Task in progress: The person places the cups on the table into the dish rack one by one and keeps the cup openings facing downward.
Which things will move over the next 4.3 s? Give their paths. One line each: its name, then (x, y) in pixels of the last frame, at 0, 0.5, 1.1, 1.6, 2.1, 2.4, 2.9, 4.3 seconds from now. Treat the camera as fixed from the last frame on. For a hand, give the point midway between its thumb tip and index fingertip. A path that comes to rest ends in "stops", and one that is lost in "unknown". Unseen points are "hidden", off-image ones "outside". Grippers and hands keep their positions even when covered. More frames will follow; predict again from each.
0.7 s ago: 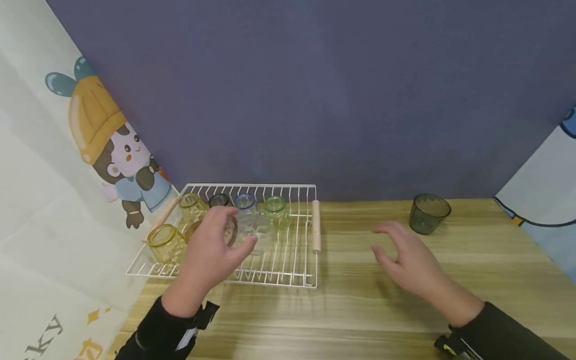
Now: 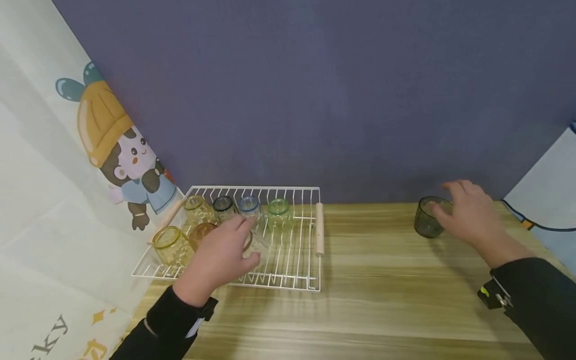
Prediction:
large smoky gray glass cup: (430, 217) (430, 217) (430, 217) (429, 218) (428, 219) (428, 219) (427, 220) (402, 229)
right hand: (442, 197) (439, 196) (430, 200) (428, 205) (422, 206) (422, 206) (423, 206) (409, 210)

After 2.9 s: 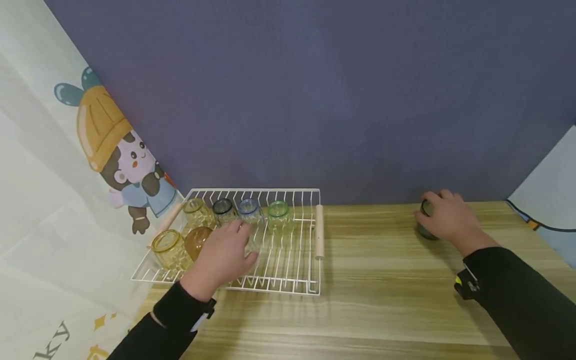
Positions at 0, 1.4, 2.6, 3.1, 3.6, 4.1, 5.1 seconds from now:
large smoky gray glass cup: (428, 220) (403, 229) (347, 249) (339, 259) (324, 274) (321, 281) (313, 277)
left hand: (254, 240) (269, 237) (300, 248) (304, 253) (315, 265) (323, 277) (313, 271)
right hand: (422, 206) (409, 211) (366, 232) (362, 238) (350, 253) (347, 261) (349, 259)

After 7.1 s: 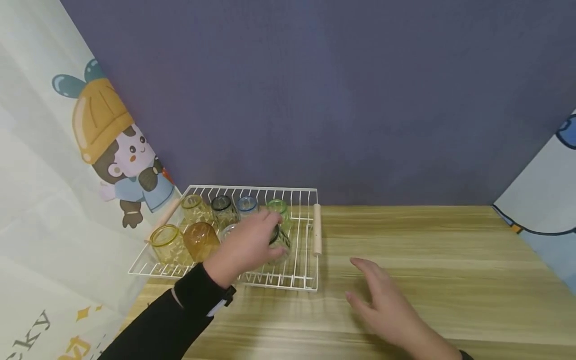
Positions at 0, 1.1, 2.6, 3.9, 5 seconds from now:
large smoky gray glass cup: (278, 243) (279, 250) (281, 247) (278, 255) (269, 254)
left hand: (286, 237) (290, 244) (279, 255) (285, 235) (277, 229)
right hand: (353, 277) (360, 280) (398, 288) (396, 296) (403, 292)

